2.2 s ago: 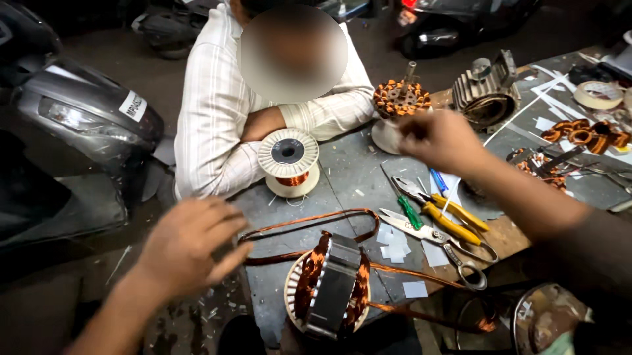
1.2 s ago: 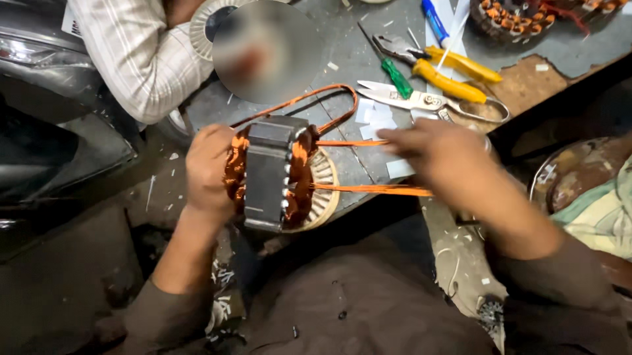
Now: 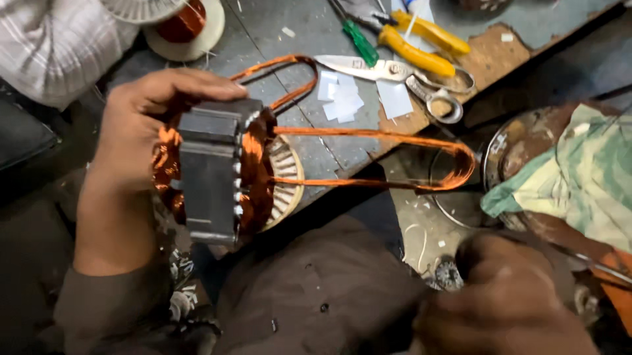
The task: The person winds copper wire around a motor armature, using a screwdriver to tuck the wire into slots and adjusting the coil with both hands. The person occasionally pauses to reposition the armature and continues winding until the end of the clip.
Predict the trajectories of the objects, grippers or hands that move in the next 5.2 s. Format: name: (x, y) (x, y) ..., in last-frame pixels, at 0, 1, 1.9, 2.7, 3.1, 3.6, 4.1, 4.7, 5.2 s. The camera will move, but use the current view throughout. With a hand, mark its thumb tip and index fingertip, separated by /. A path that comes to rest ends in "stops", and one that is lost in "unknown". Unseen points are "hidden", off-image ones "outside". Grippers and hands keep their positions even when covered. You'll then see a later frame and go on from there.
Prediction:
motor stator with copper windings: (213, 170) (213, 180) (219, 178) (219, 173) (216, 167) (205, 181) (212, 171) (229, 173) (233, 167)
long copper wire coil loop: (380, 160) (367, 167) (380, 164) (380, 156) (377, 167) (356, 177) (372, 165) (376, 160) (376, 156)
left hand: (232, 149)/(230, 94) (196, 138)/(219, 98) (200, 132)/(218, 98) (209, 137)/(232, 97) (218, 161)/(228, 91) (216, 154)/(231, 110) (215, 157)/(214, 96) (222, 171)/(220, 86) (225, 169)/(230, 83)
right hand: (483, 296)/(476, 290) outside (282, 159)/(279, 145) (276, 141)/(285, 123) (441, 146)/(428, 140) (445, 154)/(420, 145) (286, 206)/(286, 171) (380, 174)/(385, 172) (357, 183)/(369, 185)

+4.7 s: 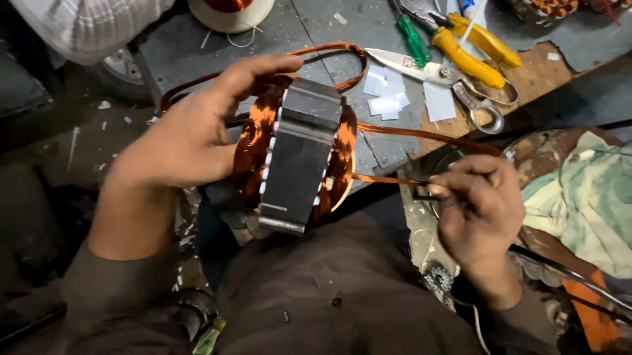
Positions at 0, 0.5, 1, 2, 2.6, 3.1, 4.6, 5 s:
motor stator with copper windings: (297, 158) (298, 151) (298, 153) (279, 169) (292, 155) (293, 155) (278, 158) (267, 169)
long copper wire coil loop: (430, 158) (432, 154) (431, 150) (420, 173) (404, 62) (437, 85) (363, 124) (360, 138)
left hand: (280, 154)/(294, 64) (280, 152)/(301, 62) (283, 150)/(300, 68) (307, 96)/(296, 34) (296, 95)/(267, 69) (309, 131)/(294, 33) (252, 134)/(215, 134) (268, 167)/(256, 141)
right hand: (432, 172)/(441, 171) (408, 179)/(423, 183) (413, 179)/(425, 183) (427, 171)/(390, 162) (348, 165)/(353, 156) (394, 130)/(386, 65) (334, 191)/(326, 163) (323, 198)/(333, 178)

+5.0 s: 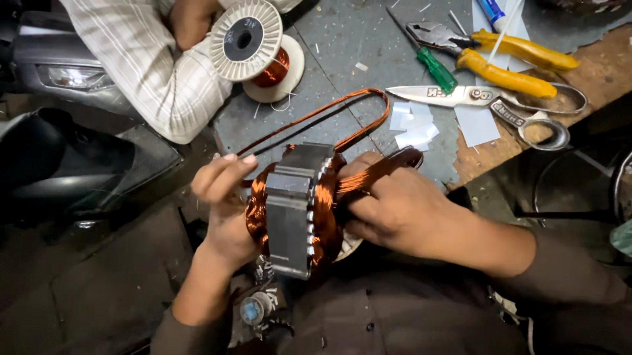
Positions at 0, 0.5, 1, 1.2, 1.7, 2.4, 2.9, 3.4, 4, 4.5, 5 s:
motor stator with copper windings: (294, 210) (295, 210) (290, 209) (290, 207) (288, 203) (269, 188) (264, 207) (278, 210) (289, 208) (292, 206) (294, 203)
long copper wire coil loop: (380, 171) (382, 173) (375, 170) (379, 172) (383, 169) (370, 157) (357, 175) (367, 179) (373, 177) (373, 175) (371, 160)
small white insulation paper piece: hidden hidden hidden hidden hidden hidden hidden (409, 127) (424, 167) (442, 181) hidden
left hand: (294, 209)/(281, 190) (292, 210)/(288, 188) (281, 207)/(279, 186) (280, 208)/(283, 187) (279, 203)/(272, 182) (292, 238)/(263, 198) (290, 230)/(260, 200) (285, 226)/(256, 202) (292, 219)/(266, 196) (301, 221)/(265, 194) (307, 221)/(280, 198)
right hand: (351, 229)/(357, 211) (352, 226)/(352, 203) (344, 217)/(340, 203) (342, 217)/(348, 204) (363, 228)/(347, 206) (428, 246)/(411, 218) (443, 226)/(427, 194) (409, 189)/(413, 135) (442, 178)/(440, 173) (450, 171)/(448, 162) (355, 220)/(335, 208)

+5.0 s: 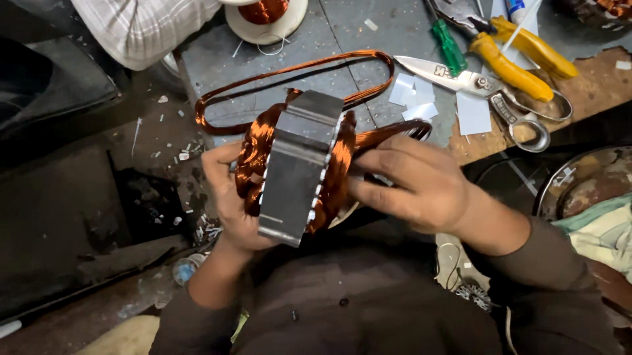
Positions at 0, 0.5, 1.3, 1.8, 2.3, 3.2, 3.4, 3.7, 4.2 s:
motor stator with copper windings: (294, 168) (300, 168) (306, 168) (304, 168) (301, 171) (308, 170) (311, 173) (309, 163) (308, 171)
long copper wire coil loop: (393, 134) (392, 132) (396, 142) (397, 146) (398, 143) (402, 148) (407, 152) (408, 147) (402, 155)
left hand: (304, 191)/(279, 159) (307, 197)/(293, 170) (310, 200)/(297, 171) (308, 199)/(294, 170) (312, 200)/(296, 168) (316, 209)/(306, 179) (308, 203)/(295, 173) (302, 198)/(282, 165) (294, 197)/(281, 169)
right hand: (367, 198)/(352, 181) (377, 180)/(357, 172) (382, 200)/(361, 187) (384, 206)/(360, 190) (349, 186)/(359, 171) (363, 179)/(366, 176) (363, 181)/(358, 166) (359, 180)/(369, 179) (371, 204)/(374, 195)

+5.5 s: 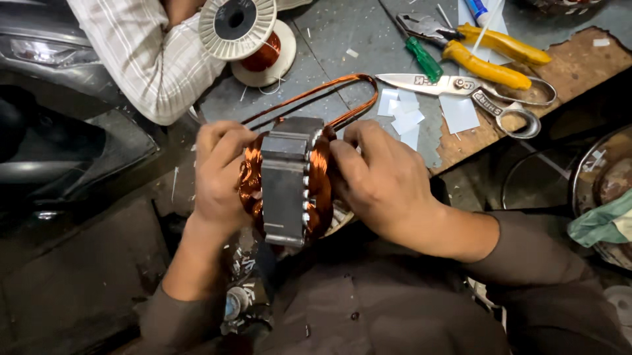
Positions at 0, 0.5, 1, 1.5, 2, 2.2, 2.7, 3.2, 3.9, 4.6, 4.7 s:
motor stator with copper windings: (286, 181) (285, 183) (283, 181) (280, 184) (278, 179) (276, 183) (278, 180) (276, 180) (278, 180) (275, 187) (284, 186)
long copper wire coil loop: hidden hidden hidden hidden (332, 181) (334, 182) (343, 173) (356, 172) (374, 172) (362, 175) (340, 186)
small white insulation paper piece: (409, 139) (409, 139) (409, 139) (409, 139) (409, 139) (409, 139) (409, 139) (409, 139) (409, 139) (386, 144) (339, 158)
left hand: (272, 172)/(266, 148) (273, 177)/(268, 157) (273, 173)/(272, 159) (269, 175)/(268, 160) (272, 141)/(261, 114) (279, 154)/(287, 118) (281, 172)/(286, 119) (281, 166)/(287, 115) (285, 171)/(283, 118) (288, 141)/(279, 119) (294, 146)/(285, 116)
right hand: (337, 167)/(338, 144) (342, 167)/(338, 150) (332, 169)/(341, 152) (334, 171)/(342, 158) (341, 168)/(332, 144) (348, 184)/(338, 159) (346, 181)/(362, 152) (326, 168)/(340, 159) (478, 170)/(507, 97) (413, 162)/(422, 154) (359, 172)/(352, 160)

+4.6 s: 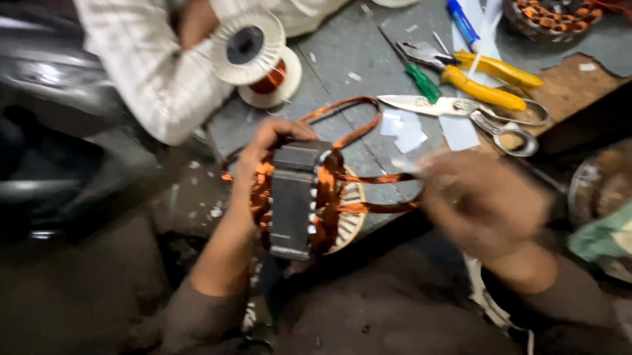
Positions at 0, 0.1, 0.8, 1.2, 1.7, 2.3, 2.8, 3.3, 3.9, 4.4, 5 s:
motor stator with copper windings: (295, 200) (304, 200) (307, 194) (306, 195) (314, 195) (313, 197) stops
long copper wire coil loop: (380, 193) (359, 202) hidden hidden hidden (364, 205) (364, 200) (400, 186) (376, 193) (411, 190) (409, 196)
small white insulation paper piece: (404, 165) (359, 176) (355, 174) hidden hidden hidden hidden hidden hidden hidden hidden
left hand: (312, 157)/(304, 136) (317, 162)/(311, 133) (320, 168)/(313, 131) (318, 164)/(315, 131) (322, 165)/(318, 136) (317, 167)/(316, 134) (318, 169)/(314, 136) (326, 177)/(313, 135) (322, 169)/(311, 134) (320, 164)/(313, 130) (310, 200)/(316, 131)
right hand: (431, 184)/(441, 176) (379, 190)/(375, 178) (357, 187)/(360, 174) (362, 200)/(354, 178) (357, 199)/(359, 181) (358, 188)/(355, 171) (359, 178)/(368, 168) (397, 167)/(410, 192) (392, 207)/(390, 161) (453, 223)/(444, 170) (388, 220)/(379, 200)

